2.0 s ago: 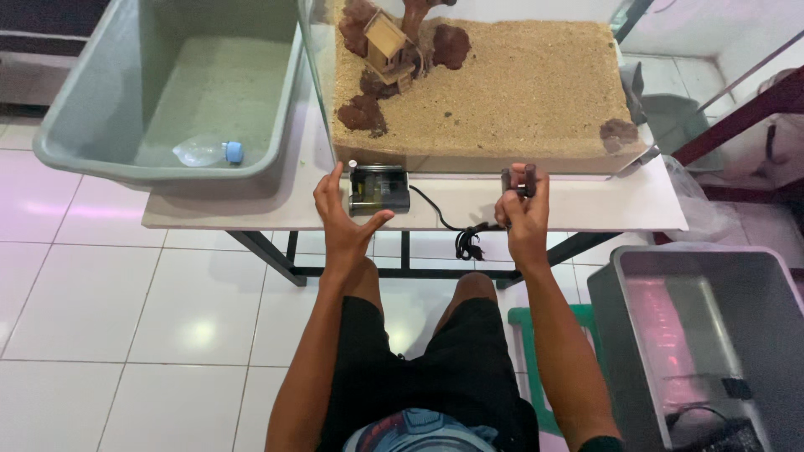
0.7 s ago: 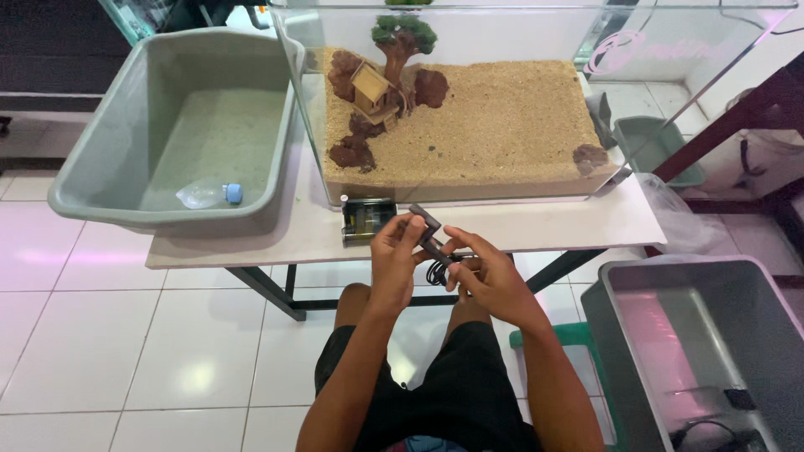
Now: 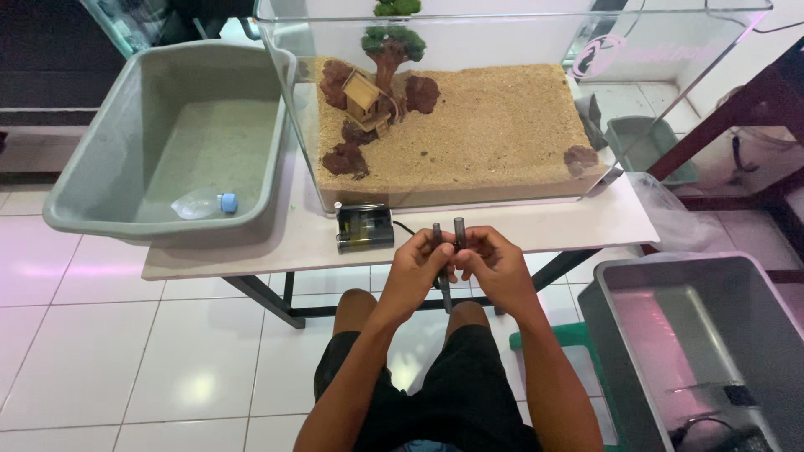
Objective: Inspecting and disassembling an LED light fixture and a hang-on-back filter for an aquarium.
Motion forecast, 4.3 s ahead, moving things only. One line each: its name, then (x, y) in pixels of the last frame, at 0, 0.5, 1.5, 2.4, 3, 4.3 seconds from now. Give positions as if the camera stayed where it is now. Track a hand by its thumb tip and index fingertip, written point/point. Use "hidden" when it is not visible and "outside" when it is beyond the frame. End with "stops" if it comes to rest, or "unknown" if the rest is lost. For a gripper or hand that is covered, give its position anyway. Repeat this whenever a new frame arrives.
long gray intake tube: (443, 279) (442, 288) (515, 269) (674, 358) hidden hidden
gray elbow tube: (437, 235) (444, 232) (528, 223) (748, 348) (743, 335) (549, 234)
short gray tube: (460, 232) (464, 232) (567, 226) (775, 371) (742, 354) (581, 255)
dark intake strainer tip: (447, 304) (441, 316) (506, 296) hidden hidden hidden
left hand: (450, 246)/(456, 238) (450, 236)/(458, 237) (536, 233)/(552, 223) (725, 352)/(743, 342) (718, 341)/(721, 351) (542, 240)/(542, 234)
right hand: (459, 252)/(458, 237) (456, 241)/(453, 252) (558, 235)/(543, 240) (769, 362)/(743, 338) (730, 332)/(714, 334) (582, 245)/(562, 227)

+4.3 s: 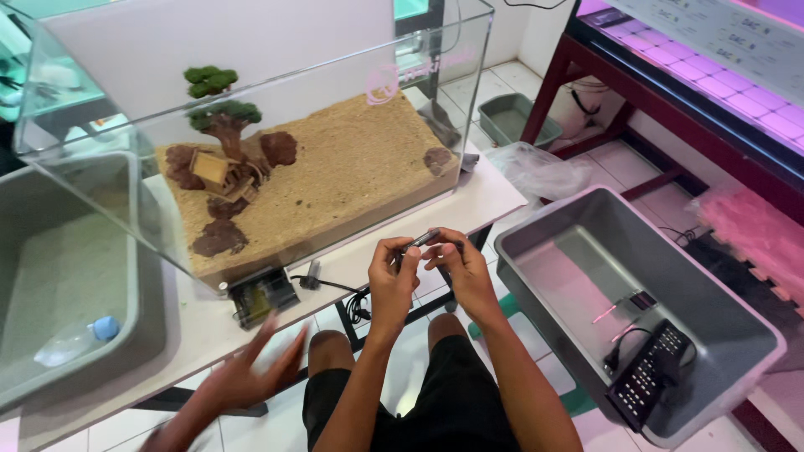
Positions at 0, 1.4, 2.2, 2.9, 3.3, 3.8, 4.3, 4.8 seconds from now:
long gray intake tube: hidden (300, 318) (305, 319) hidden hidden hidden hidden (321, 316)
gray elbow tube: (420, 241) (291, 272) (302, 280) (326, 272) (328, 273) (328, 272) (325, 276) (326, 280)
short gray tube: (452, 249) (340, 267) (349, 256) hidden hidden (368, 251) (353, 259) (346, 263)
gray flanged tube fitting: (310, 276) hidden hidden (371, 238) (367, 238) stops
dark intake strainer tip: hidden (312, 337) (313, 346) hidden hidden hidden (328, 327) (325, 335)
left hand: (414, 249)/(414, 243) (276, 276)/(287, 282) (291, 274)/(294, 278) (318, 267)/(318, 266) (322, 268)/(321, 265) (321, 269)/(319, 264) (319, 271)/(317, 267) (327, 274)/(326, 271)
right hand: (447, 240)/(430, 229) (322, 265)/(311, 262) (337, 268)/(355, 251) (361, 246)/(388, 229) (368, 240)/(388, 228) (364, 258)/(362, 245) (346, 263)/(348, 248) (337, 287)/(334, 273)

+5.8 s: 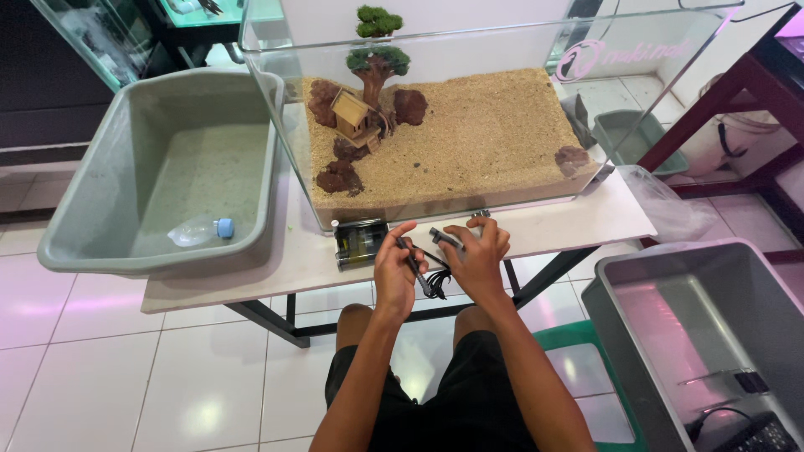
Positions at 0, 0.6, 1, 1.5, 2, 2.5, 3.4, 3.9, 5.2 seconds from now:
long gray intake tube: (415, 267) (426, 249) (416, 246) (418, 246) (415, 236) (427, 247) (436, 237) hidden hidden
gray flanged tube fitting: (480, 217) (480, 217) (480, 217) (480, 217) (480, 217) (480, 217) (480, 217) (480, 217) (458, 223)
dark intake strainer tip: (427, 288) hidden hidden hidden (453, 265) (486, 241) (511, 222) (503, 220) hidden
left hand: (408, 252)/(413, 224) (421, 247)/(414, 224) (420, 243)/(439, 233) (422, 246)/(442, 257) (415, 234)/(432, 227) (440, 247)/(436, 237) (442, 239)/(431, 225) (465, 238)/(430, 221) (435, 246)/(439, 229)
right hand: (441, 244)/(449, 232) (438, 259)/(431, 249) (429, 264)/(411, 260) (436, 271)/(422, 276) (462, 269)/(445, 256) (479, 249)/(485, 236) (522, 219)/(510, 206) (493, 225)/(494, 206) (443, 237)/(437, 221)

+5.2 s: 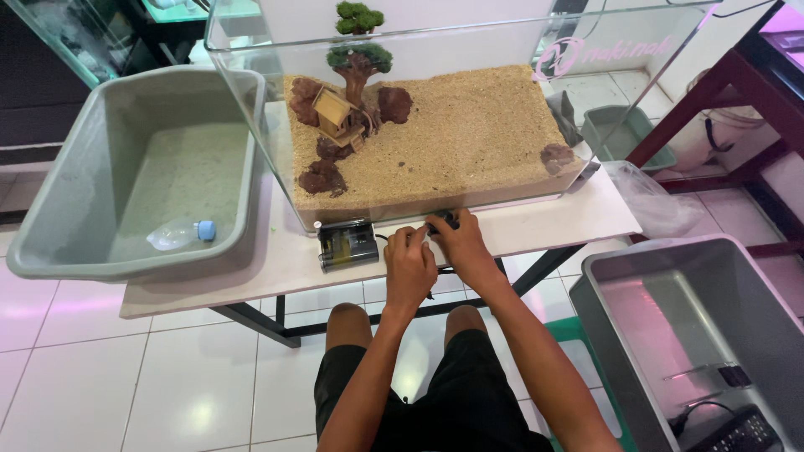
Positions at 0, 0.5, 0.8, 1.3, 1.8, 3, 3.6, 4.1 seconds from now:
gray flanged tube fitting: (446, 222) (442, 222) (444, 221) (456, 221) (477, 235) (636, 289) (744, 348) (737, 368)
left hand: (422, 246)/(426, 229) (428, 247)/(422, 224) (428, 245)/(424, 223) (440, 244)/(431, 233) (432, 232)/(432, 227) (588, 253)/(627, 262) (682, 313)/(715, 325) (690, 343)/(686, 360)
right hand: (431, 236)/(425, 220) (435, 237)/(425, 229) (433, 237)/(423, 228) (449, 225)/(440, 216) (468, 232)/(471, 222) (635, 289)/(627, 270) (698, 341)/(698, 322) (710, 362)/(715, 340)

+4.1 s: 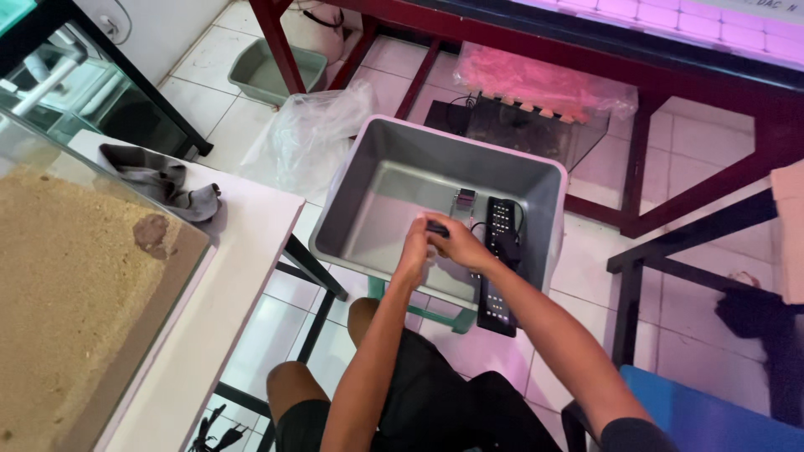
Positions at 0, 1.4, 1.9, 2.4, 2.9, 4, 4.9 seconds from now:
gray flanged tube fitting: (436, 230) (434, 283) (434, 283) hidden hidden hidden hidden
left hand: (421, 214)/(433, 221) (426, 236)/(427, 246) (413, 233)/(421, 217) (359, 261)/(372, 224) (236, 332)/(246, 280) outside outside
right hand: (429, 233)/(416, 214) (438, 273)/(429, 276) (440, 241)/(439, 214) (413, 262)/(409, 223) (296, 312)/(286, 265) outside outside

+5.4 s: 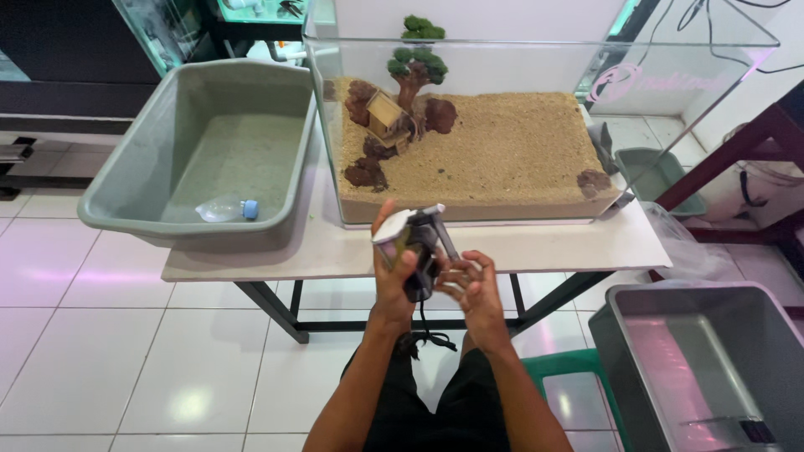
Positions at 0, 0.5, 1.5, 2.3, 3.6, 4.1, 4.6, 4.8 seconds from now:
hang-on-back filter with black power cord: (412, 249) (413, 238) (429, 279) (375, 229) (427, 254) (462, 265) (492, 259) (522, 258)
left hand: (412, 254)/(391, 204) (401, 236)/(393, 195) (400, 263)/(437, 232) (339, 223)/(384, 204) (403, 254)/(402, 214) (451, 258)/(465, 223) (485, 246)/(509, 212) (522, 239)/(544, 210)
right hand: (477, 283)/(466, 251) (412, 347)/(411, 323) (484, 311)/(498, 302) (477, 305)/(470, 279) (498, 278)/(523, 240) (523, 255)/(502, 215) (489, 285)/(521, 217) (517, 269)/(551, 218)

